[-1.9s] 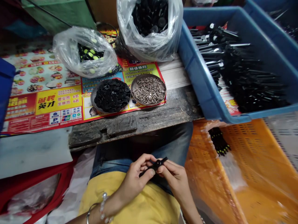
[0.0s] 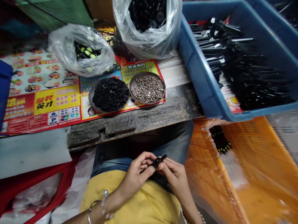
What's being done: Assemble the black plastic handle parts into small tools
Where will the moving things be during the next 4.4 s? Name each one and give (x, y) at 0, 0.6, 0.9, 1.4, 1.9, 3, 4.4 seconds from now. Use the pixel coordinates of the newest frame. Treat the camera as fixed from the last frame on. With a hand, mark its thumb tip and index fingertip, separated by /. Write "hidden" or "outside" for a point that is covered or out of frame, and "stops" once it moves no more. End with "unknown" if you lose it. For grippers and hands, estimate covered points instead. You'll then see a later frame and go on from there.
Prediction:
black plastic tool with green button: (156, 163) (157, 163) (157, 163) (158, 164) (157, 162) (156, 162) (160, 171)
left hand: (157, 167)/(157, 161) (155, 168)/(158, 161) (157, 167)/(158, 160) (157, 169)/(159, 163) (156, 166)/(155, 161) (152, 170)/(153, 164) (159, 182)/(154, 168)
right hand: (159, 163)/(160, 176) (160, 163)/(159, 175) (159, 164)/(159, 171) (159, 164)/(160, 174) (157, 165)/(155, 162) (151, 166)/(150, 159) (162, 170)/(158, 162)

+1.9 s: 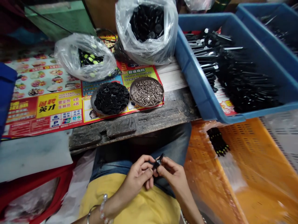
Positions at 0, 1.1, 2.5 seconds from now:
black plastic tool with green button: (157, 164) (155, 164) (160, 172)
left hand: (156, 168)/(155, 163) (152, 172)/(153, 166) (159, 184)/(154, 170)
right hand: (156, 167)/(155, 164) (151, 168)/(150, 161) (162, 171)/(158, 164)

